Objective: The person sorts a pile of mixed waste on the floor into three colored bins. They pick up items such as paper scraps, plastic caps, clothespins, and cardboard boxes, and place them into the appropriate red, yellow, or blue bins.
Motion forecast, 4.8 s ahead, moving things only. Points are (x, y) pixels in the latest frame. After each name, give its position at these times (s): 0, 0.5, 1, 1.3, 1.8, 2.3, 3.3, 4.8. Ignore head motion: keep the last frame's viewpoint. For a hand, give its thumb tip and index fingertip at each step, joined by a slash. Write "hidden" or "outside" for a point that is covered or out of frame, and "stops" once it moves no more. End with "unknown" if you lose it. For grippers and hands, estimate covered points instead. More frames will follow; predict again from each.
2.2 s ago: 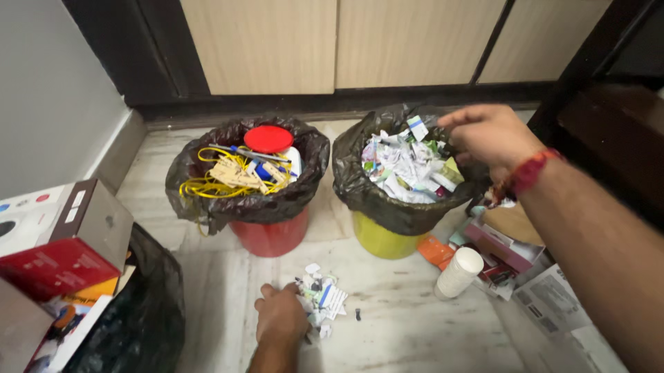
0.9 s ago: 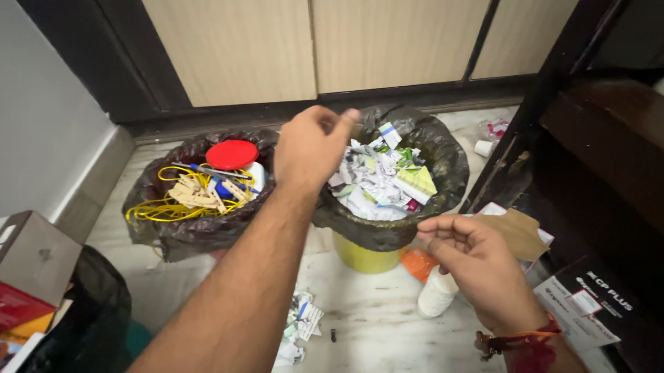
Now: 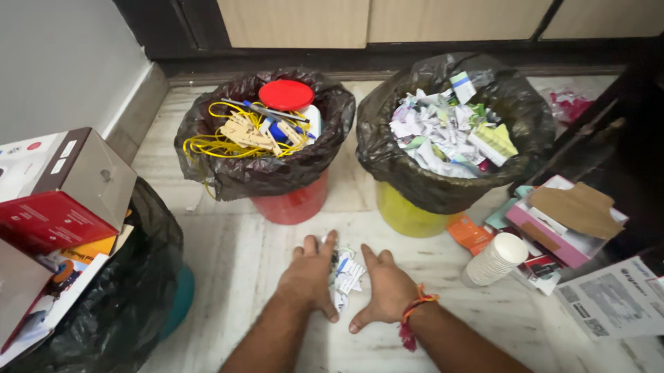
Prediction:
bunch of torn paper scraps: (347, 276) (350, 286) (350, 284) (337, 269) (335, 257) (329, 271) (344, 277) hidden
narrow dark paper strip: hidden hidden hidden (370, 261) (475, 98) hidden hidden hidden
left hand: (330, 324)/(332, 231) (341, 298)/(341, 276) (338, 286)/(339, 273) (329, 267)/(328, 256) (326, 257)/(325, 247) (309, 237)/(304, 238) (332, 287)/(333, 262) (356, 142)/(370, 134)
right hand: (356, 332)/(370, 247) (346, 300)/(342, 283) (354, 293)/(353, 285) (387, 265)/(387, 259) (490, 100)/(492, 101) (398, 223)/(396, 212) (347, 282)/(332, 265) (481, 129)/(473, 120)

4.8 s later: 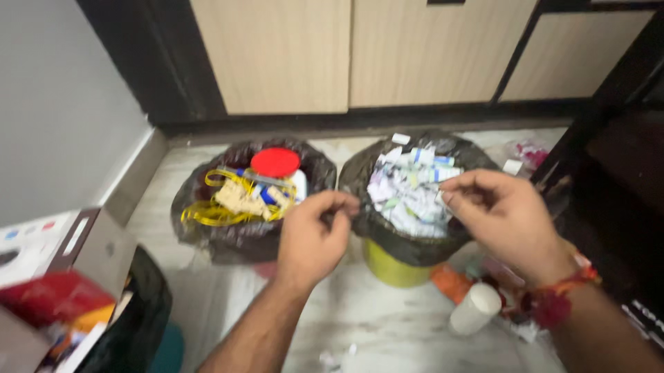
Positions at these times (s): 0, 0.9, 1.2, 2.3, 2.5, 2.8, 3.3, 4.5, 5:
tiny white paper scrap: hidden (345, 364) (352, 355) (394, 306) (386, 311) (443, 201) hidden hidden hidden
yellow bin with black liner: (413, 212) (413, 212) (413, 212) (413, 212) (413, 212) (413, 212) (413, 212) (400, 254) (399, 258)
left hand: (340, 214)/(352, 206) (332, 372)/(322, 350) outside (380, 315)/(371, 307) (381, 310)/(376, 288) (352, 276)/(353, 251) (338, 255)/(339, 241) (333, 241)/(335, 250) (318, 240)/(318, 252)
right hand: (448, 200)/(441, 192) outside/(340, 368) outside/(346, 372) (406, 312)/(399, 304) (393, 318)/(388, 312) (446, 212)/(443, 208) (472, 158)/(469, 148) (371, 262)/(365, 218) (376, 273)/(361, 225)

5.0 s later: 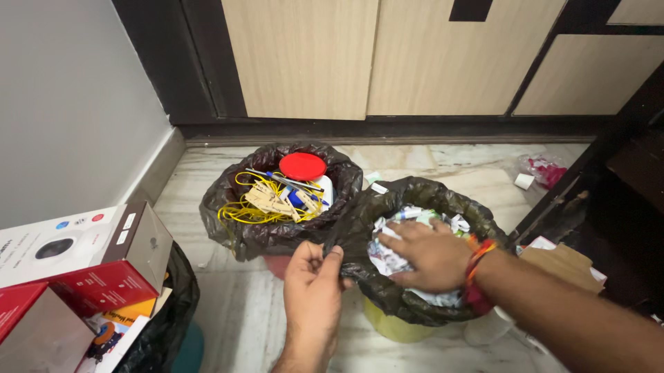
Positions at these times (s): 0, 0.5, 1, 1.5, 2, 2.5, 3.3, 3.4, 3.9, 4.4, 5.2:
yellow bin with black liner: (417, 267) (421, 260) (426, 265) (420, 261) (424, 259) (429, 216) stops
red and white camera box: (36, 332) (36, 332) (36, 332) (36, 332) (36, 332) (36, 332) (36, 332) (36, 332) (36, 332) (36, 332) outside
red and white camera box: (91, 254) (91, 254) (91, 254) (91, 254) (91, 254) (91, 254) (91, 254) (91, 254) (91, 254) (91, 254) (21, 256)
left hand: (338, 247)/(337, 258) (334, 249)/(334, 259) (342, 253)/(340, 257) (356, 267)/(345, 254) (344, 291)/(328, 276) (337, 300)/(321, 281) (310, 297)/(299, 280) (313, 309)/(298, 287) (279, 315)/(260, 287) outside outside
right hand: (391, 282)/(376, 234) (395, 272)/(381, 251) (429, 273)/(416, 209) (431, 280)/(421, 200) (416, 289)/(423, 257) (405, 236)/(411, 227) (431, 315)/(431, 294) (429, 319)/(428, 299) (379, 296)/(375, 275) (319, 318)/(326, 270) (77, 295)/(78, 208)

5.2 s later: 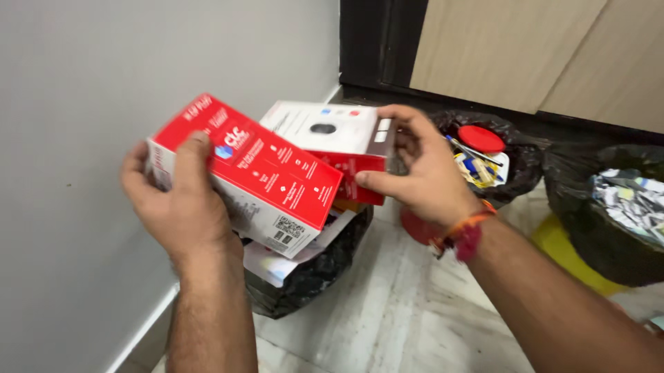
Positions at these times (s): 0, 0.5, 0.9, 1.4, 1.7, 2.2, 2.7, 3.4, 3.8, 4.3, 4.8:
red and white camera box: (247, 174) (524, 280) (490, 297) (537, 321) (587, 363) stops
red and white camera box: (332, 140) (574, 259) (555, 284) (582, 306) stops
blue bin with black liner: (306, 259) (306, 259) (306, 259) (306, 259) (306, 259) (294, 225) (298, 231) (342, 280) (359, 288) (372, 281) (399, 293)
left hand: (192, 140)/(147, 140) (502, 226)/(455, 207) (444, 259)/(412, 266) (488, 256)/(467, 244) (347, 174)/(344, 170) (236, 202)/(229, 209) (236, 199)/(236, 199) (430, 292)/(401, 266) (423, 267)/(398, 262) (342, 234)/(315, 242) (439, 260)/(400, 238)
right hand: (361, 181)/(375, 115) (599, 301)/(629, 251) (574, 310)/(601, 283) (513, 328)/(530, 276) (496, 328)/(482, 279) (475, 317)/(484, 276) (463, 329)/(466, 289) (495, 295)/(472, 280) (492, 293)/(501, 278) (434, 305)/(425, 291) (452, 294)/(448, 288)

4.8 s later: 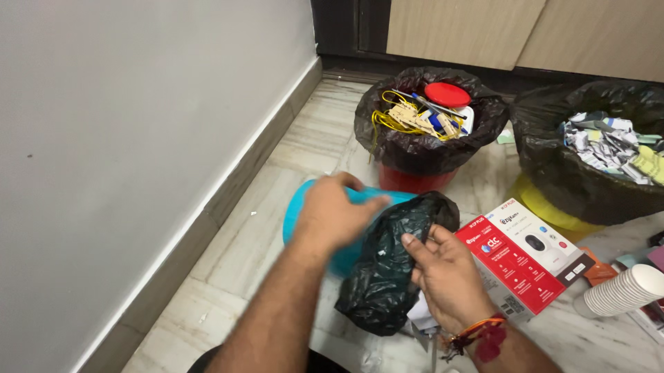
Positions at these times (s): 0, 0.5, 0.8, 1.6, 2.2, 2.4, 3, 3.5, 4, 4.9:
blue bin with black liner: (363, 243) (325, 232) (318, 226) (347, 216) (375, 182) (385, 168) (386, 129) (428, 149) (390, 120) (295, 142)
left hand: (388, 202)/(357, 188) (390, 241)/(375, 227) (378, 245)/(363, 233) (315, 161)/(285, 166) (283, 172)/(290, 207) (333, 180)/(368, 216) (291, 127)/(324, 152) (332, 137)/(362, 152) (288, 118)/(323, 134) (183, 135)/(242, 147)
right hand: (407, 236)/(404, 232) (433, 233)/(433, 214) (428, 206)/(414, 210) (422, 208)/(419, 197) (458, 204)/(454, 197) (465, 202)/(459, 189) (485, 159)/(480, 147) (503, 174)/(501, 163) (482, 150)/(479, 139) (364, 101)/(359, 82)

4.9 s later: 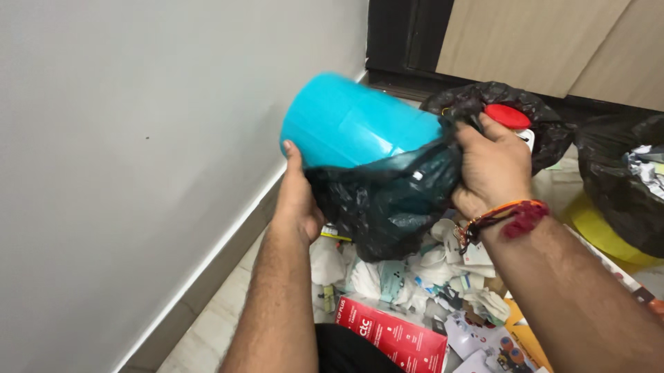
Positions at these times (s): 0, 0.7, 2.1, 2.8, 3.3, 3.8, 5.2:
blue bin with black liner: (373, 155) (394, 162) (350, 154) stops
small white paper cup: (328, 291) (328, 291) (328, 291) (170, 362) (326, 240) (520, 264) (602, 289)
left hand: (287, 142)/(324, 156) (302, 137)/(319, 152) (288, 160)/(293, 175) (209, 366)/(181, 339) (344, 249)/(327, 243) (519, 276)/(513, 259) (608, 312)/(585, 245)
right hand: (456, 124)/(451, 108) (330, 162)/(330, 109) (359, 186)/(346, 155) (345, 288)/(342, 273) (441, 290)/(437, 269) (621, 305)/(627, 289) (640, 356)/(639, 282)

